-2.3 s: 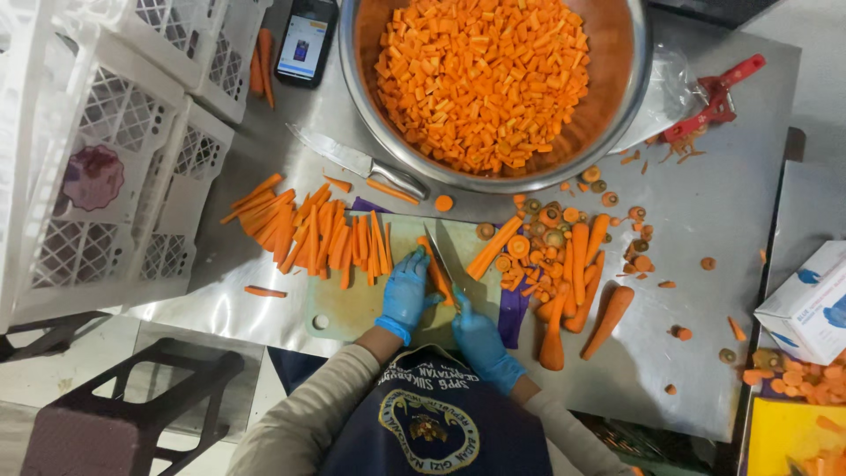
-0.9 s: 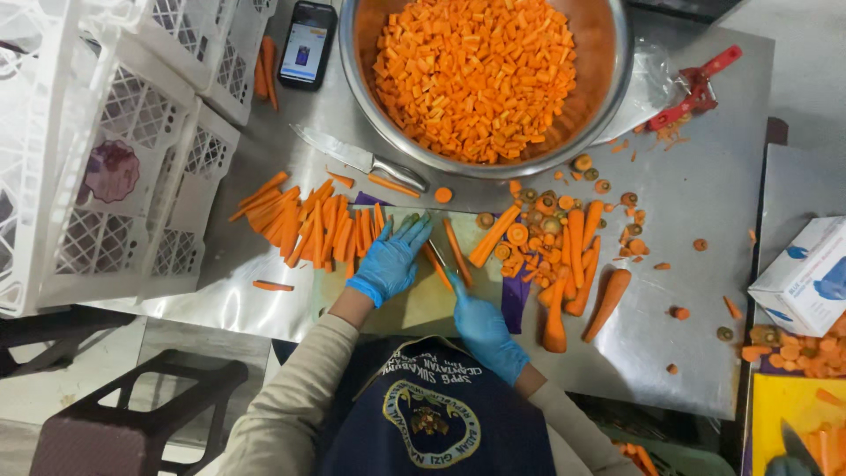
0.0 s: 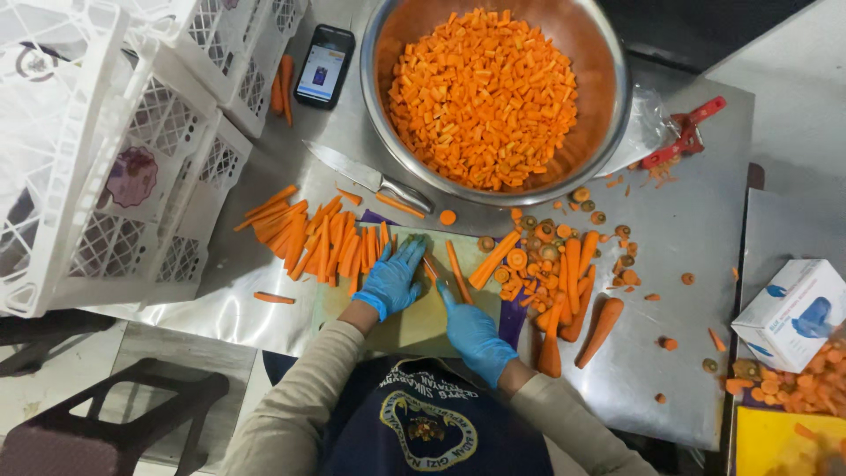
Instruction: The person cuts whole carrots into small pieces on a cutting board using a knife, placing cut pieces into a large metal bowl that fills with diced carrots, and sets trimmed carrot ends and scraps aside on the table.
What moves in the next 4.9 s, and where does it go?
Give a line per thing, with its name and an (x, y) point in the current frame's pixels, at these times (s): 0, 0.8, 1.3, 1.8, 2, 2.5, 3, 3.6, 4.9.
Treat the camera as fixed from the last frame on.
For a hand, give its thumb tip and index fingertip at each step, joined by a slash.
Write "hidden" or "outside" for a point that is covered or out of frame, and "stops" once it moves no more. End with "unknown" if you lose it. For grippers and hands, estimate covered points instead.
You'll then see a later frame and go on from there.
kitchen knife with green-trimmed handle: (439, 279) (464, 277) (535, 293) (523, 289) (539, 289) (512, 291) (455, 252) (461, 262) (461, 267)
peeled carrot section: (431, 272) (457, 291) (446, 275) (373, 221) (374, 248) stops
trimmed peeled carrot: (494, 260) (494, 260) (494, 260) (494, 260) (494, 260) (462, 252) (453, 269) (460, 275) (462, 275)
left hand: (422, 285)/(425, 236) (444, 290)/(457, 253) (448, 275)/(471, 264) (388, 250)/(388, 245) (465, 273)/(457, 255) (453, 264)/(449, 238) (453, 304)/(448, 271) (442, 285)/(438, 230) (455, 299)/(452, 227)
right hand: (458, 317)/(442, 278) (458, 300)/(467, 265) (528, 309)/(547, 272) (517, 307)/(533, 272) (532, 305)/(549, 274) (504, 310)/(519, 277) (462, 288)/(463, 253) (475, 311)/(474, 275) (470, 298)/(466, 266)

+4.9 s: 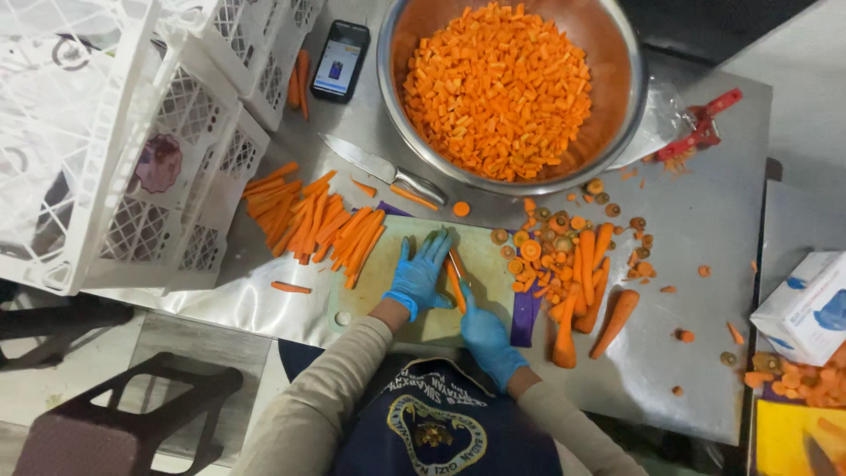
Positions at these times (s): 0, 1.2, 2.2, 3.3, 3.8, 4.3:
kitchen knife with green-trimmed handle: (459, 274) (457, 280) (489, 284) (498, 272) (482, 265) (517, 250)
trimmed peeled carrot: (456, 282) (371, 244) stops
tapered peeled carrot: (587, 264) (587, 264) (465, 290) (461, 275) (458, 276) (452, 276)
left hand: (453, 307)/(449, 233) (540, 286)/(572, 278) (452, 295)/(459, 278) (437, 293)/(443, 277) stops
right hand: (469, 306)/(464, 273) (459, 317)/(453, 304) (499, 312)/(502, 296) (507, 305)/(514, 290) (499, 292)/(498, 275) (511, 274)/(528, 248)

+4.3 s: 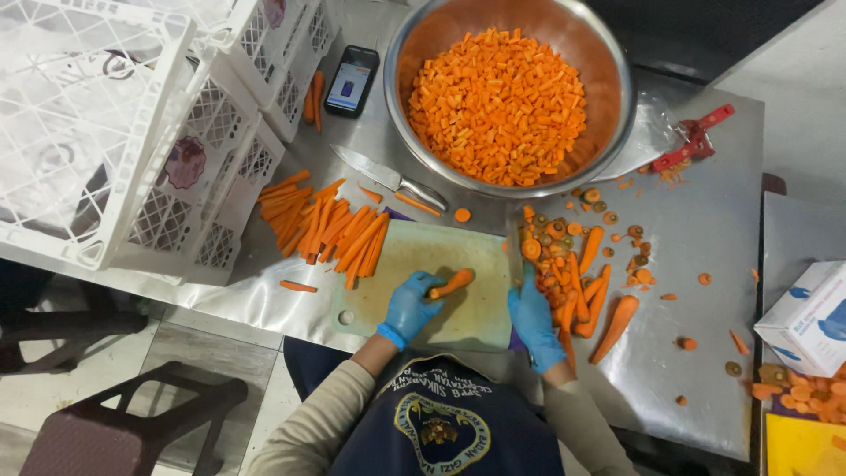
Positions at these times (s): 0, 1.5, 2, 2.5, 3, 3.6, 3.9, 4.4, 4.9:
kitchen knife with green-trimmed handle: (516, 260) (463, 283) (473, 283) (460, 282) (456, 283) (452, 278) (449, 277) (448, 269) (460, 289)
left hand: (443, 299)/(445, 282) (457, 285)/(434, 245) (464, 289)/(438, 249) (460, 295)/(443, 262) (457, 291)/(437, 271) (452, 298)/(433, 258) (450, 299)/(435, 263) (427, 275)/(424, 241) (463, 252)/(479, 229)
right hand: (510, 283)/(527, 259) (478, 324)/(481, 289) (483, 322)/(489, 288) (476, 325)/(478, 288) (470, 327)/(476, 293) (457, 321)/(463, 292) (456, 317)/(457, 287) (461, 315)/(464, 279) (469, 325)/(466, 294)

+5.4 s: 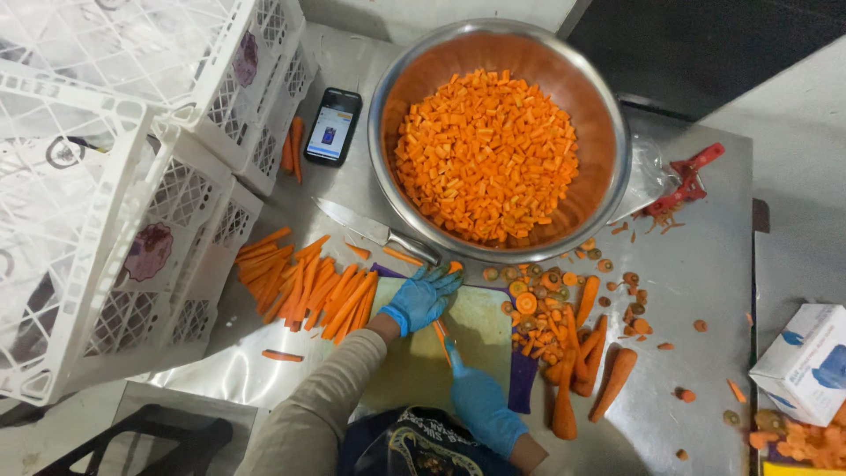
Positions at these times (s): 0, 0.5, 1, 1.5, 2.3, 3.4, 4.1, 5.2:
kitchen knife with green-trimmed handle: (446, 336) (448, 336) (448, 333) (450, 325) (489, 332) (468, 335) (462, 332) (532, 343)
tapered peeled carrot: (440, 335) (442, 332) (445, 339) (450, 336) (473, 338) (462, 337) (460, 339) (489, 325)
left hand: (447, 302)/(467, 277) (445, 301)/(462, 278) (450, 299)/(464, 274) (455, 339)/(426, 291) (470, 330)/(467, 287) (440, 329)/(460, 296) (451, 332)/(460, 288) (486, 346)/(511, 323)
right hand: (464, 382)/(457, 341) (465, 379)/(457, 342) (459, 368)/(453, 339) (464, 360)/(458, 328) (493, 370)/(500, 337) (480, 377)/(476, 349) (470, 369)/(469, 333) (522, 370)/(545, 337)

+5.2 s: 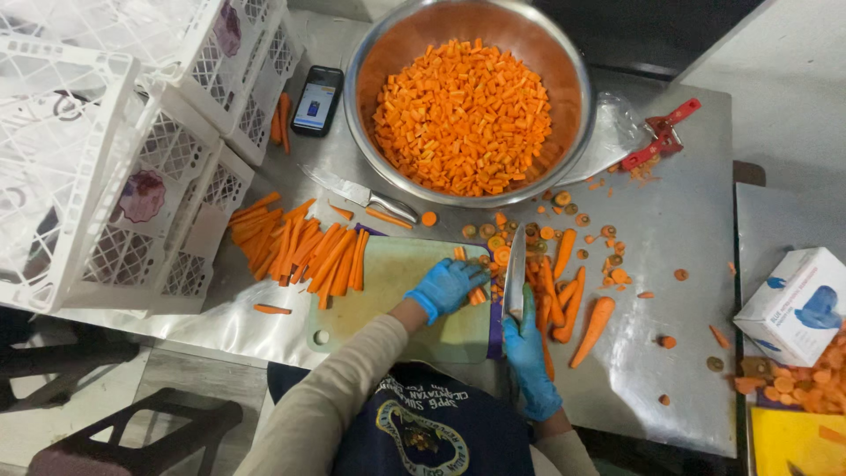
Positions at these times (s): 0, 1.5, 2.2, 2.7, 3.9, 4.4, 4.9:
kitchen knife with green-trimmed handle: (514, 294) (457, 287) (459, 287) (456, 295) (583, 308) (609, 321) (467, 297)
tapered peeled carrot: (471, 276) (448, 282) (449, 285) (449, 291) (364, 261) (365, 270) (365, 270)
short peeled carrot: (550, 291) (550, 291) (550, 291) (550, 291) (550, 291) (543, 310) (441, 303)
left hand: (468, 297)/(491, 273) (457, 313)/(436, 264) (458, 315)/(441, 265) (447, 317)/(445, 250) (390, 306)/(395, 277) (504, 328)/(513, 312) (423, 306)/(432, 286)
right hand: (505, 320)/(527, 288) (461, 329)/(465, 301) (461, 324)/(463, 288) (459, 327)/(459, 286) (561, 330)/(576, 323) (571, 337)/(583, 330) (475, 322)/(480, 320)

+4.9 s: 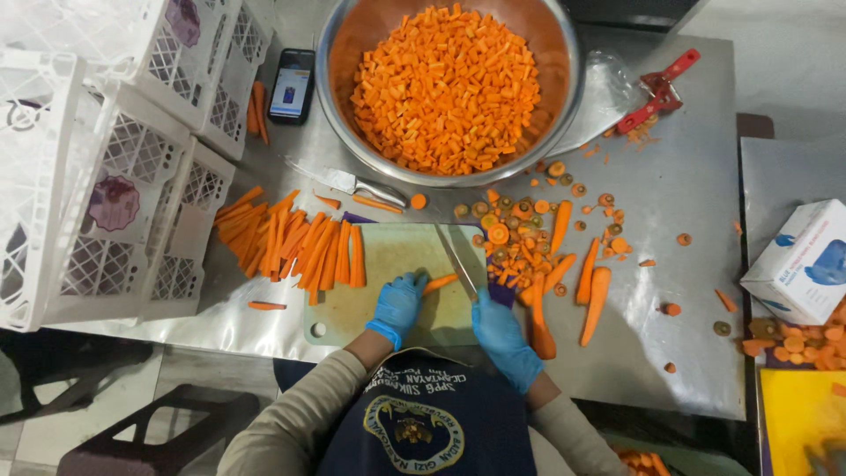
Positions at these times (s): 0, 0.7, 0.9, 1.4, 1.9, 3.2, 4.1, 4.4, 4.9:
kitchen knife with green-trimmed handle: (465, 275) (486, 267) (464, 260) (448, 257) (477, 249) (466, 273) (456, 271) stops
short peeled carrot: (439, 283) (434, 260) (435, 272) (434, 275) (428, 277) (441, 272) (435, 271) (438, 271) (443, 272)
left hand: (420, 288)/(428, 266) (432, 286)/(422, 255) (425, 287)/(425, 262) (423, 294)/(425, 267) (424, 295)/(422, 277) (450, 279)/(463, 261) (424, 263)/(425, 228) (454, 262)/(466, 233) (449, 260)/(453, 240)
right hand: (475, 300)/(480, 297) (491, 293)/(497, 273) (479, 301)/(480, 280) (466, 293)/(459, 261) (477, 275)/(486, 240) (479, 316)/(483, 288) (476, 318)/(479, 295) (479, 316)/(481, 295) (473, 308)/(474, 298)

